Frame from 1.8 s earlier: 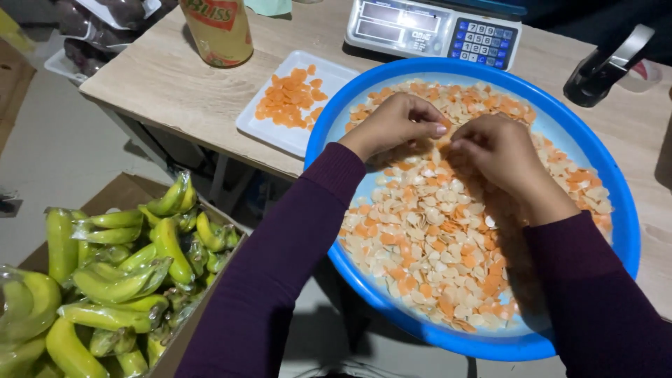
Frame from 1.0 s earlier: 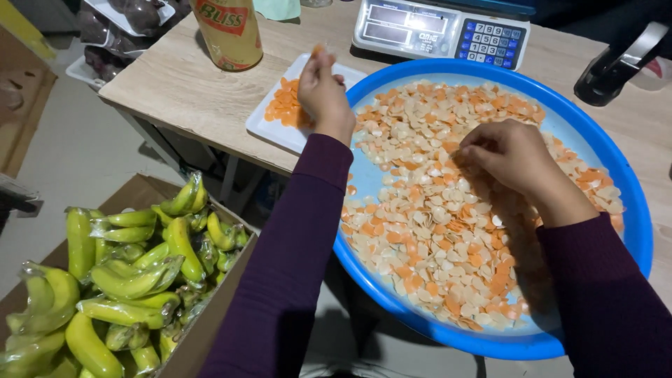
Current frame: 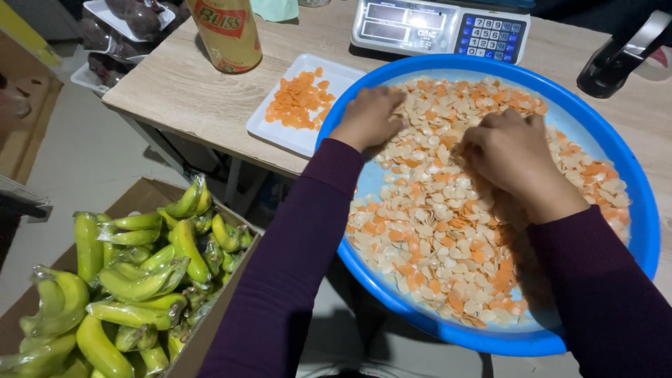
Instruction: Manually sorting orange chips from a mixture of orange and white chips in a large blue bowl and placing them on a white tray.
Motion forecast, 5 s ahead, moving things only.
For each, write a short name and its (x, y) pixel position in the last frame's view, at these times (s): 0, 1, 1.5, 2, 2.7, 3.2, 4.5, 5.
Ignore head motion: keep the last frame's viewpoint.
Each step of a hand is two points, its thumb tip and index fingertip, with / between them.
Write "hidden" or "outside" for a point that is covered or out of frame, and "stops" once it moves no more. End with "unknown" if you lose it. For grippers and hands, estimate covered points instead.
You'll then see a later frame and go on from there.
left hand: (404, 119)/(404, 93) (416, 152)/(422, 135) (408, 113)/(419, 112) (414, 114)/(419, 115) (415, 115)/(419, 116) (412, 116)/(417, 115) (417, 113)/(418, 114) (449, 142)/(449, 147)
right hand: (471, 155)/(469, 151) (504, 145)/(494, 136) (438, 221)/(421, 211) (511, 153)/(500, 148) (460, 177)/(455, 158) (398, 255)/(380, 241) (396, 207)/(394, 206) (444, 132)/(450, 137)

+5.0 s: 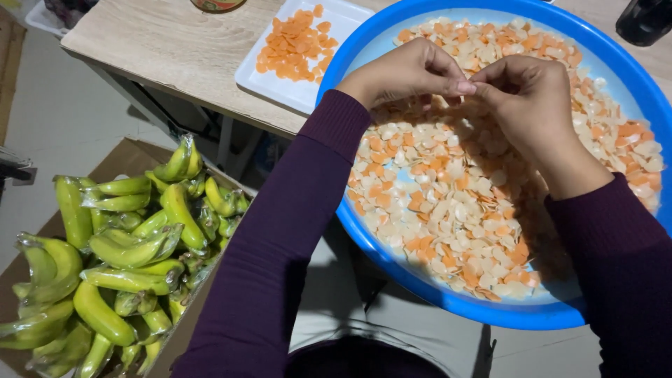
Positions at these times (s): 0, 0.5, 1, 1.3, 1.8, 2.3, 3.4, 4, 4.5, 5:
orange chip: hidden hidden hidden hidden hidden hidden (503, 92) (501, 67) (487, 72) hidden
left hand: (472, 94)/(470, 99) (466, 96)/(465, 106) outside outside (454, 47)/(461, 38) (505, 69)/(486, 72) (495, 92)/(491, 85) (503, 71)/(501, 83) (489, 67)/(486, 81) (299, 4)/(312, 2)
right hand: (463, 82)/(470, 87) (469, 78)/(482, 76) (567, 61)/(569, 67) (560, 92)/(568, 94) (536, 92)/(538, 94) (519, 78)/(516, 69) (509, 85)/(507, 90) (499, 66)/(500, 68) (485, 73)/(489, 67) (509, 77)/(505, 74)

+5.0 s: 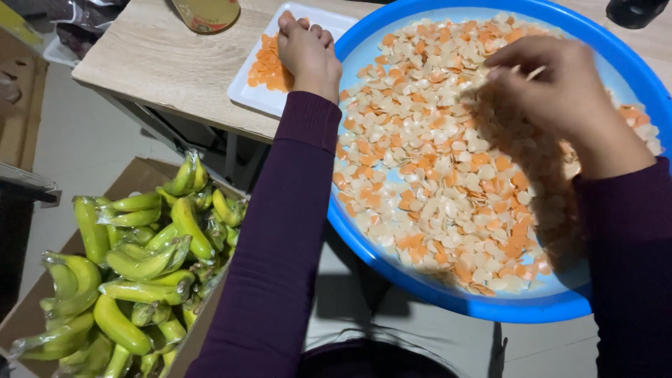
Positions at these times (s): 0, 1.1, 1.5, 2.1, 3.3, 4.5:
left hand: (286, 20)/(298, 16) (303, 7)/(318, 4) (314, 7)/(325, 4) (326, 12)/(333, 16) (446, 67)/(436, 91) (435, 61)/(442, 76)
right hand: (491, 73)/(487, 70) (402, 128)/(405, 123) (365, 200)/(357, 186) (452, 120)/(447, 110) (444, 78)/(447, 67) (435, 75)/(434, 67)

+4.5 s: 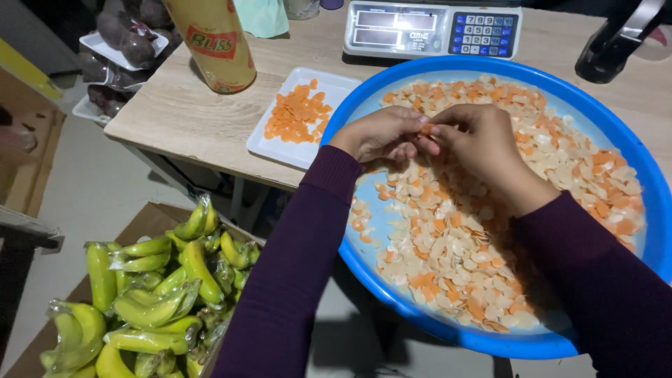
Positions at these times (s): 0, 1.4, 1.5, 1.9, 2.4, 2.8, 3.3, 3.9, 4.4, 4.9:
left hand: (430, 117)/(436, 128) (303, 69)/(281, 71) (305, 68)/(284, 65) (356, 56)/(358, 55) (404, 74)/(409, 92) (436, 94)/(431, 110) (467, 107)/(456, 122) (391, 83)/(393, 87) (395, 79)/(397, 88) (397, 81)/(398, 89)
right hand: (431, 129)/(429, 122) (541, 92)/(540, 91) (537, 105)/(534, 104) (507, 139)/(494, 135) (482, 148)/(482, 144) (503, 114)/(500, 110) (489, 116)/(492, 104) (520, 117)/(514, 123) (481, 172)/(483, 174) (467, 157)/(447, 152)

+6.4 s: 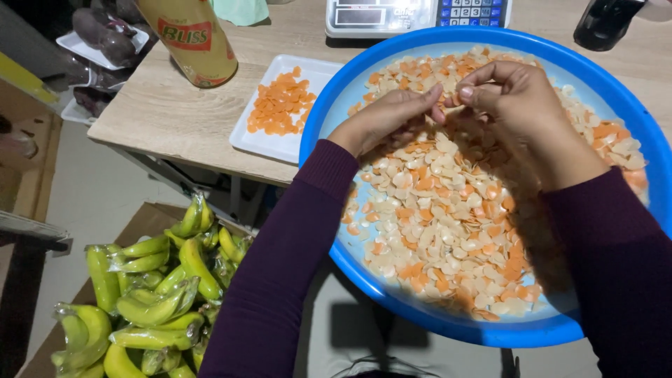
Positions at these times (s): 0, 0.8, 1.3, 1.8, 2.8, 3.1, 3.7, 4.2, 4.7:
small bunch of orange chips: (445, 103) (435, 101) (432, 113) (394, 77) (408, 108) (412, 117) (398, 102) (387, 93) (396, 100)
left hand: (444, 94)/(443, 122) (436, 80)/(440, 106) (441, 81)/(444, 109) (398, 65)/(397, 76) (408, 61)/(406, 89) (425, 71)/(429, 113) (409, 68)/(417, 95) (392, 62)/(400, 86) (401, 62)/(409, 93)
right hand: (459, 94)/(463, 92) (447, 84)/(445, 83) (446, 84)/(444, 77) (485, 73)/(485, 65) (438, 104)/(434, 102) (432, 91)/(436, 90) (429, 111)/(426, 107) (423, 113)/(419, 109) (423, 96)/(423, 96)

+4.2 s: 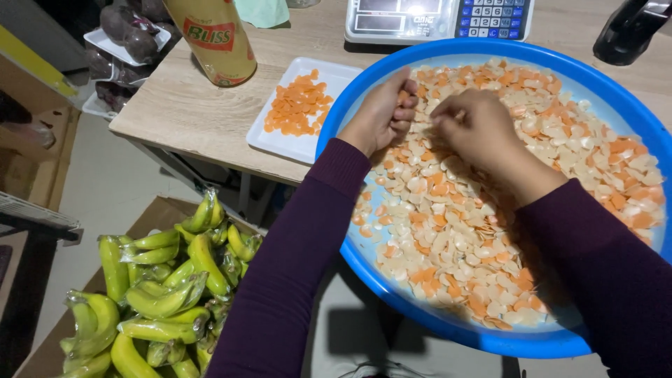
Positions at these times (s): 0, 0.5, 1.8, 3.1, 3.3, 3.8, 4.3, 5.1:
orange chip: hidden hidden hidden hidden (448, 119) (409, 112) (434, 127) hidden
left hand: (410, 67)/(417, 90) (419, 67)/(426, 98) (304, 55)/(282, 54) (472, 68)/(483, 85) (441, 78)/(467, 83) (406, 69)/(421, 76) (437, 76)/(457, 89) (464, 69)/(472, 96)
right hand: (438, 118)/(434, 114) (439, 101)/(440, 101) (495, 122)/(499, 120) (503, 108)/(499, 91) (472, 113)/(476, 73) (470, 133)/(470, 128) (482, 95)/(476, 87) (477, 101)/(471, 100)

